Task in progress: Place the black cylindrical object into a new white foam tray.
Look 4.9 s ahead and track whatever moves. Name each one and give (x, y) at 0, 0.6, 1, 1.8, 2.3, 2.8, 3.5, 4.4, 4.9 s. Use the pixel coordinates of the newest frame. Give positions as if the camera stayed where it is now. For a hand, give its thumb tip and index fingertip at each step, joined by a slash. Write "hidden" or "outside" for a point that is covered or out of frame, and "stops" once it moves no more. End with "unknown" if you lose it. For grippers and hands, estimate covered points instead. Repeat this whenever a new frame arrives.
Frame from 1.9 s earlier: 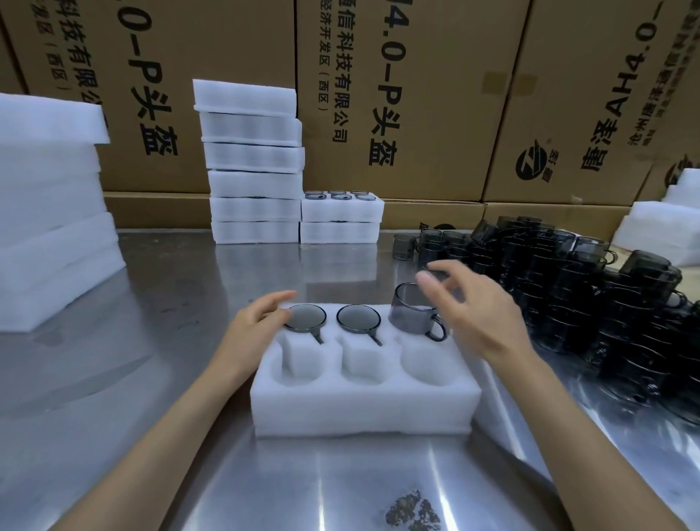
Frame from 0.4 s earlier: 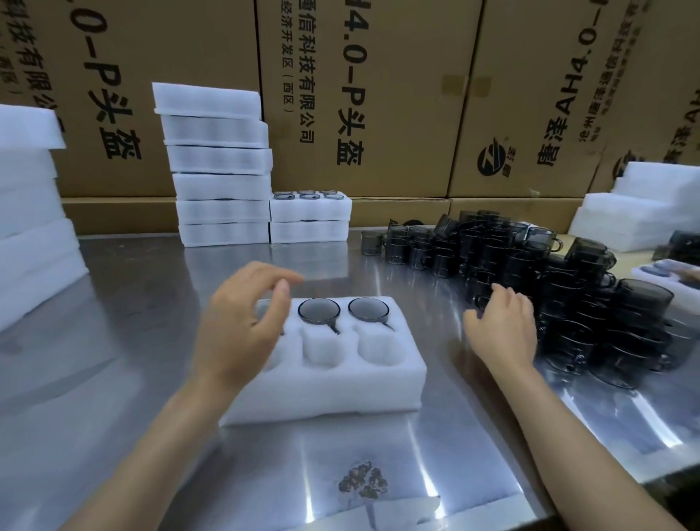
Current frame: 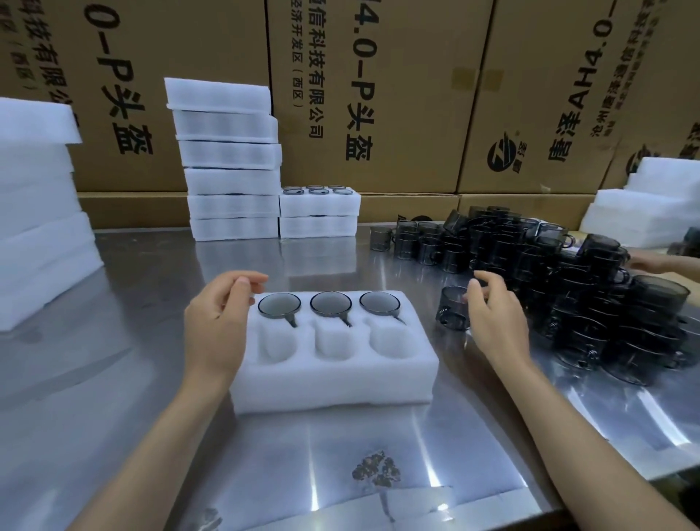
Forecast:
dark glass mug: (455, 308) (429, 310) (443, 318) (266, 314) (264, 338) (266, 334) (265, 343) (280, 343) (280, 343)
left hand: (239, 281)/(268, 279) (228, 302)/(247, 292) (226, 304)/(244, 295) (250, 310)/(264, 295) (245, 317)/(262, 296) (242, 309)/(262, 297) (250, 377)/(282, 348) (245, 353)/(266, 323) (243, 352)/(270, 327)
right hand: (472, 279)/(475, 270) (430, 318)/(431, 286) (425, 319)/(439, 299) (246, 307)/(275, 301) (242, 333)/(264, 314) (220, 342)/(265, 302) (279, 355)/(264, 323) (460, 305)/(472, 284) (502, 273)/(533, 247)

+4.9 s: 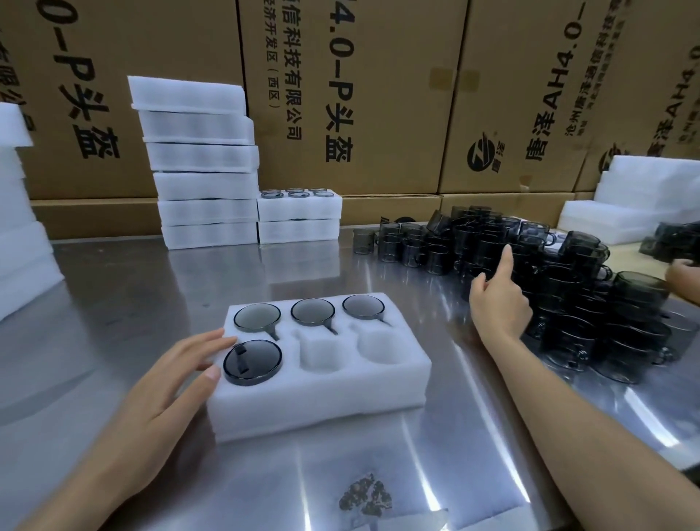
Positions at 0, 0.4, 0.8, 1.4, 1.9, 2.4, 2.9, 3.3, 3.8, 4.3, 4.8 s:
dark glass mug: hidden (493, 253) (457, 221) (320, 327) (329, 334) (315, 341) (316, 341) (319, 354) stops
left hand: (213, 373)/(244, 342) (213, 373)/(241, 337) (214, 373)/(242, 340) (215, 369)/(240, 341) (230, 361)/(250, 335) (271, 350)/(282, 313) (279, 371)/(295, 317) (289, 379)/(307, 357) (275, 375)/(297, 337) (267, 368)/(286, 342) (267, 370)/(288, 343)
right hand: (488, 274)/(517, 246) (493, 270)/(509, 254) (449, 236)/(461, 234) (323, 322)/(344, 312) (318, 339)/(340, 315) (296, 350)/(298, 305) (332, 336)/(315, 287) (340, 347)/(319, 344) (406, 291)/(397, 272) (514, 293)/(545, 258) (526, 275)/(528, 243)

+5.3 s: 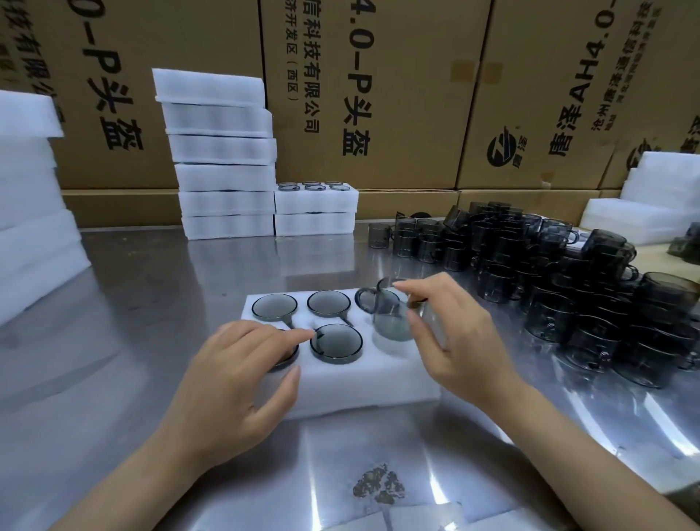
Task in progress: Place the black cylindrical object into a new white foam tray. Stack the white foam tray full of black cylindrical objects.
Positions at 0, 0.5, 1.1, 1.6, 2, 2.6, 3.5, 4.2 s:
white foam tray: (337, 355) (337, 355) (337, 355) (337, 355) (335, 352) (325, 257) (316, 169) (314, 170)
dark glass mug: (371, 299) (371, 299) (371, 299) (371, 299) (378, 297) (347, 216) (331, 153) (330, 158)
dark glass mug: (280, 354) (280, 354) (280, 354) (280, 354) (266, 346) (282, 261) (285, 161) (285, 160)
dark glass mug: (336, 343) (336, 343) (336, 343) (336, 343) (333, 341) (324, 240) (310, 157) (308, 159)
dark glass mug: (398, 310) (396, 326) (397, 334) (391, 337) (396, 336) (370, 240) (340, 158) (337, 162)
left hand: (295, 364)/(309, 337) (297, 360)/(308, 338) (392, 390)/(393, 334) (398, 405)/(391, 347) (276, 337)/(273, 317) (300, 270)/(270, 245) (280, 257)/(278, 232) (299, 257)/(309, 247)
right hand: (411, 308)/(398, 285) (388, 322)/(382, 314) (405, 324)/(380, 296) (398, 330)/(376, 303) (423, 343)/(398, 362) (337, 257)/(330, 265) (316, 155)/(326, 175) (304, 178)/(303, 195)

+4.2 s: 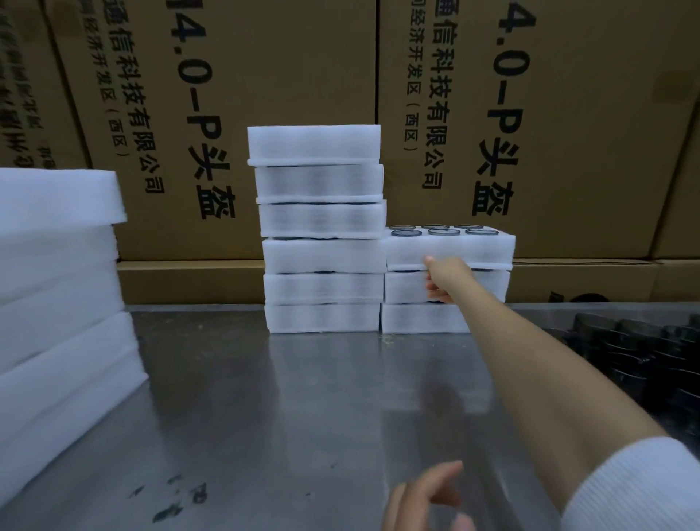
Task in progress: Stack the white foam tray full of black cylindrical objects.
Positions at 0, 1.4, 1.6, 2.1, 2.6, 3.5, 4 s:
white foam tray: (57, 200) outside outside outside hidden hidden hidden
left hand: (485, 498)/(519, 490) outside outside unknown
right hand: (427, 254)/(425, 278) outside outside outside outside outside unknown

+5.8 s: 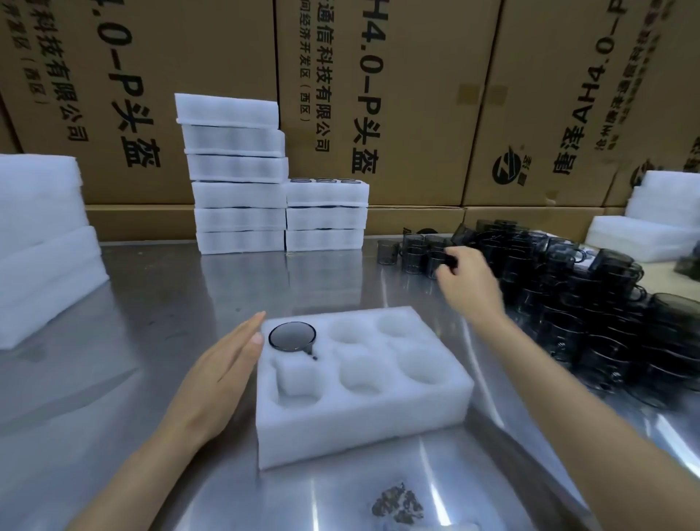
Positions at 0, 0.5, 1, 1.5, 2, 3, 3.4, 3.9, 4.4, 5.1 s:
dark glass mug: hidden (505, 270) (459, 250) (347, 309) (342, 316) (347, 331) stops
dark glass mug: hidden hidden hidden hidden hidden hidden hidden (557, 268) (477, 261) (400, 315)
left hand: (257, 339)/(269, 310) (264, 334)/(273, 307) (263, 333)/(272, 305) (262, 332)/(269, 306) (266, 333)/(272, 306) (326, 360)/(346, 328) (289, 342)/(300, 311) (280, 332)/(296, 310) stops
right hand: (442, 263)/(445, 246) (505, 279)/(511, 264) (450, 235)/(459, 247) (327, 298)/(351, 311) (321, 327)/(336, 319) (367, 337)/(343, 316) (410, 286)/(398, 275) (543, 278)/(571, 271) (475, 260)/(470, 254) (412, 305)/(399, 317)

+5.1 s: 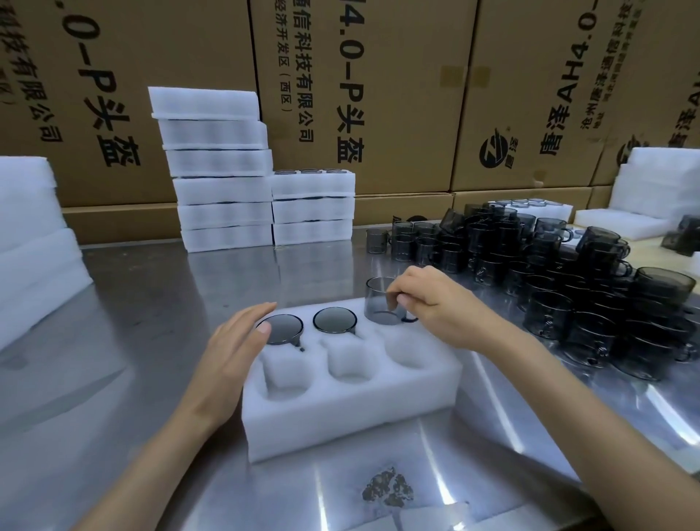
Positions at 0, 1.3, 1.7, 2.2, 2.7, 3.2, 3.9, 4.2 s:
dark glass mug: hidden hidden hidden (450, 332) (422, 280) (279, 351) (279, 362) (285, 370)
left hand: (263, 324)/(283, 304) (379, 326)/(380, 312) (309, 301)/(323, 319) (207, 327)/(239, 335) (223, 328)/(254, 344) (230, 331)/(257, 345) (230, 328)/(256, 348) (221, 329)/(252, 320)
right hand: (399, 291)/(386, 303) (427, 292)/(410, 277) (493, 308)/(511, 290) (422, 304)/(448, 325) (421, 279)/(426, 290) (247, 331)/(292, 355) (235, 362)/(275, 376) (275, 350)/(275, 321)

